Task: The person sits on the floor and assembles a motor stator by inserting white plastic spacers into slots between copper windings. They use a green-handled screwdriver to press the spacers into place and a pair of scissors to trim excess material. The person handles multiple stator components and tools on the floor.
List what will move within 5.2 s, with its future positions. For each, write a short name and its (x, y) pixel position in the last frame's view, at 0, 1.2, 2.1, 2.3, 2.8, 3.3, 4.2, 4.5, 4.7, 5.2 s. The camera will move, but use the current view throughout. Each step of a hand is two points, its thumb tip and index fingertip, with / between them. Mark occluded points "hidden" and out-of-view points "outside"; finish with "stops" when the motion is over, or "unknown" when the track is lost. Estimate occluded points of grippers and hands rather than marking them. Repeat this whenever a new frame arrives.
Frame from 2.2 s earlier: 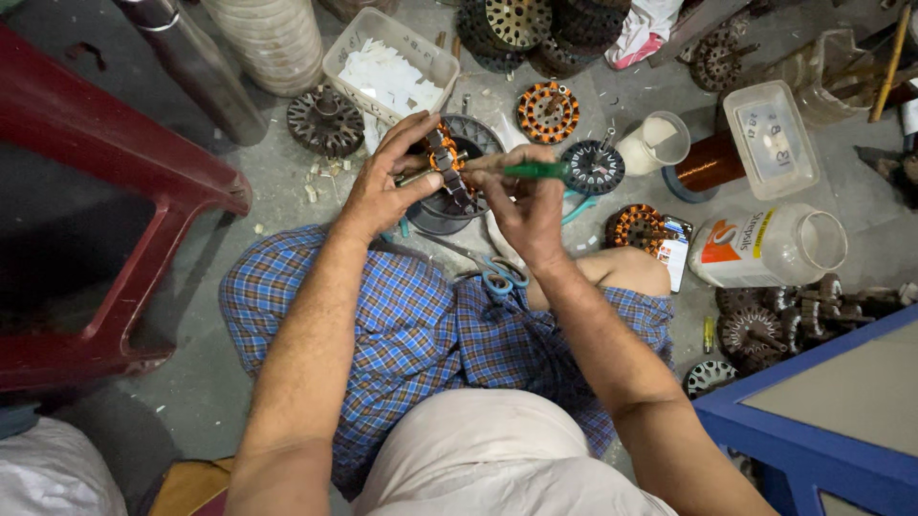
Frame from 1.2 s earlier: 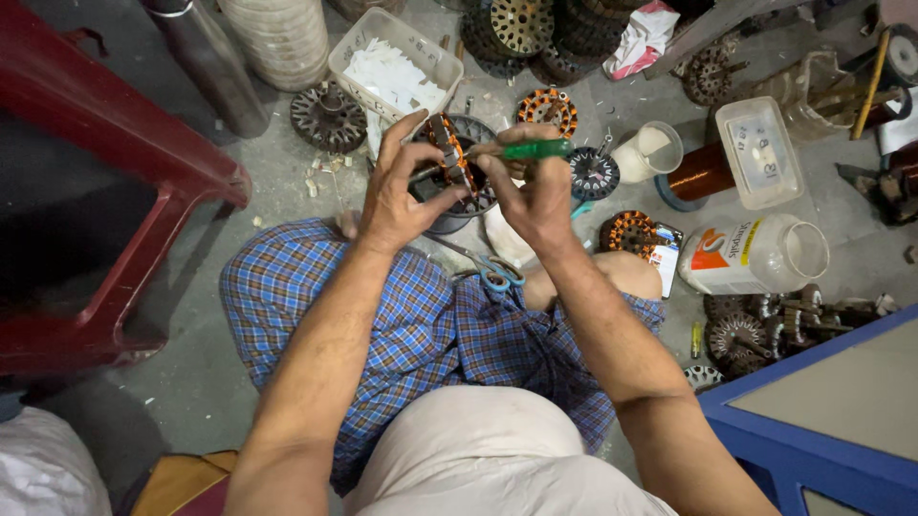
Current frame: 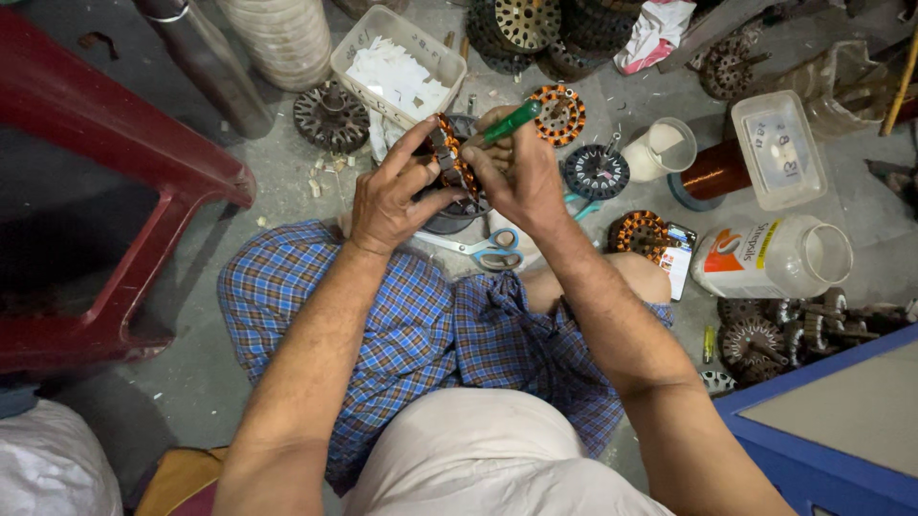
copper-wound motor stator with shaft: (452, 159) (456, 158) (474, 162) (473, 159) (460, 156) stops
green-handled screwdriver: (503, 126) (573, 179) hidden hidden hidden hidden hidden hidden hidden hidden
small white plastic spacer: hidden hidden hidden hidden hidden (496, 246) (493, 247) (491, 233) (485, 226) (496, 190)
left hand: (460, 197)/(432, 173) (472, 205)/(430, 123) (489, 216)/(459, 113) (488, 216)/(446, 106) (456, 215)/(452, 204) (493, 256)/(499, 263) (487, 251)/(485, 243) (486, 240)/(482, 231) (481, 234)/(478, 223) (436, 187)/(435, 166)
right hand: (468, 151)/(487, 122) (566, 216)/(577, 191) (532, 226)/(532, 230) (534, 225)/(533, 223) (542, 209)/(540, 203) (518, 259)/(517, 242) (503, 254)/(507, 246) (497, 243)/(493, 217) (495, 230)/(491, 222) (500, 203)/(502, 188)

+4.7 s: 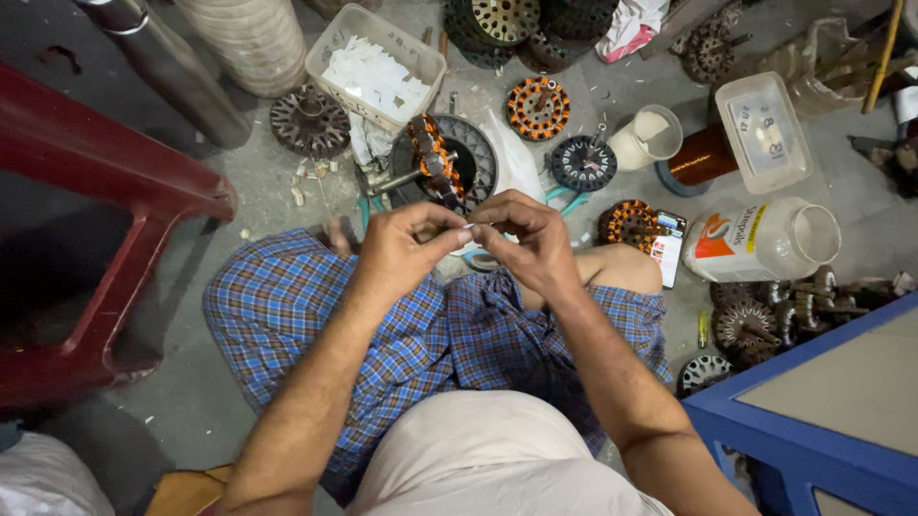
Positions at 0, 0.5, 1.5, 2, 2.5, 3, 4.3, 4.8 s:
copper-wound motor stator with shaft: (436, 162) (436, 162) (442, 161) (443, 163) (444, 161) (442, 159) (414, 176) (414, 165)
small white plastic spacer: (468, 226) (477, 190) (457, 171) (456, 171) (450, 165) (458, 168) hidden hidden
left hand: (464, 235)/(461, 224) (416, 189)/(414, 168) (437, 183)/(424, 127) (438, 183)/(425, 131) (438, 184)/(427, 135) (437, 179)/(425, 160) (387, 208)/(377, 184) (399, 177)/(400, 175)
right hand: (478, 231)/(473, 222) (482, 203)/(483, 187) (468, 182)/(470, 169) (466, 180)/(468, 168) (466, 177)/(458, 167) (469, 170)/(468, 162) (699, 254)/(699, 236) (689, 270)/(690, 247)

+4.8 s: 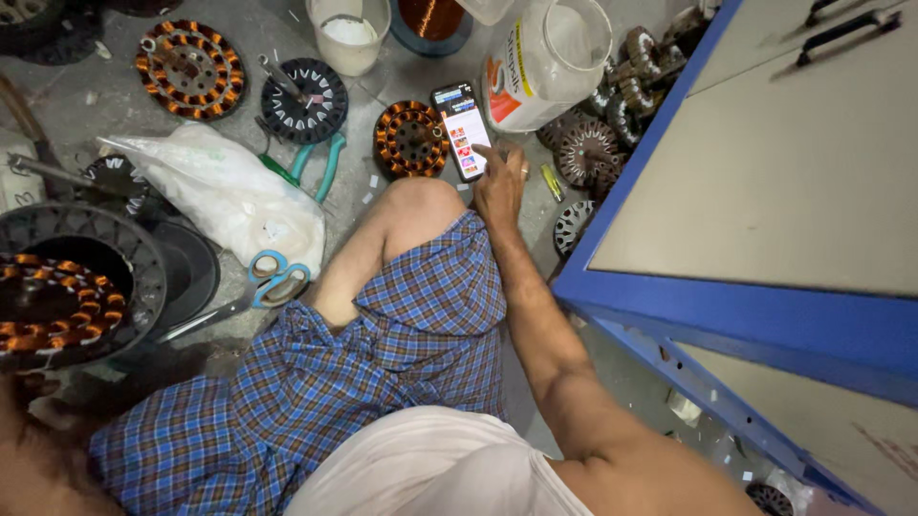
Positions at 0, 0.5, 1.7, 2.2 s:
copper-wound motor stator with shaft: (50, 308) (40, 321) outside outside
left hand: (25, 351)/(38, 336) (34, 344)/(38, 330) (114, 453)/(79, 408) (113, 401)/outside
right hand: (490, 170)/(475, 146) (493, 179)/(482, 154) (184, 437)/(146, 431) (200, 342)/(190, 326)

